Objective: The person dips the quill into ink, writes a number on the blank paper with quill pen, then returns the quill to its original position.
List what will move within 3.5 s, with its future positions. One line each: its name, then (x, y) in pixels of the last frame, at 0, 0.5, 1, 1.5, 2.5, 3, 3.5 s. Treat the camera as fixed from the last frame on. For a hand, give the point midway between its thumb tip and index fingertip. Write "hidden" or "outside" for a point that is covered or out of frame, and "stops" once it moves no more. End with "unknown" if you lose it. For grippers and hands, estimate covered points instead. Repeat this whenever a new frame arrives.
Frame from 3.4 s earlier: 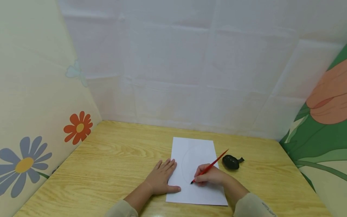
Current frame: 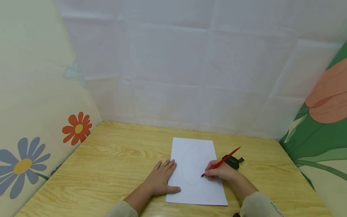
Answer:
red feather quill pen: (221, 162) (222, 161) (222, 160) (221, 159) (219, 157) (218, 156) (216, 155)
right hand: (199, 173) (199, 171) (199, 170) (198, 167) (196, 164) (195, 163) (194, 162)

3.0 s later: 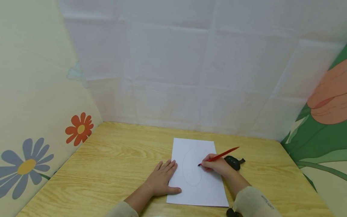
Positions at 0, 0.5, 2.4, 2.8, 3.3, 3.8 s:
red feather quill pen: (219, 157) (217, 156) (213, 151) (211, 151) (210, 150) (208, 150)
right hand: (196, 164) (195, 162) (190, 159) (189, 158) stops

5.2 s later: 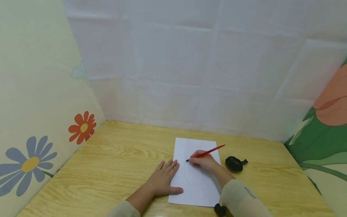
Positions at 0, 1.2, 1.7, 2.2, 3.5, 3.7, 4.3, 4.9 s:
red feather quill pen: hidden (211, 154) (222, 154) (233, 154) (263, 164) (264, 165) (267, 168) (264, 172)

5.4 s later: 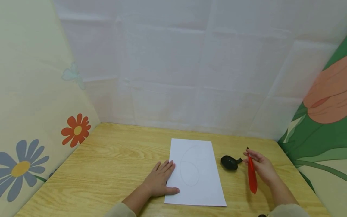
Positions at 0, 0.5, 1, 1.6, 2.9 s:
red feather quill pen: (252, 171) (250, 174) (251, 180) (253, 183) (252, 183)
right hand: (241, 153) (243, 154) (237, 159) (236, 164) (238, 162)

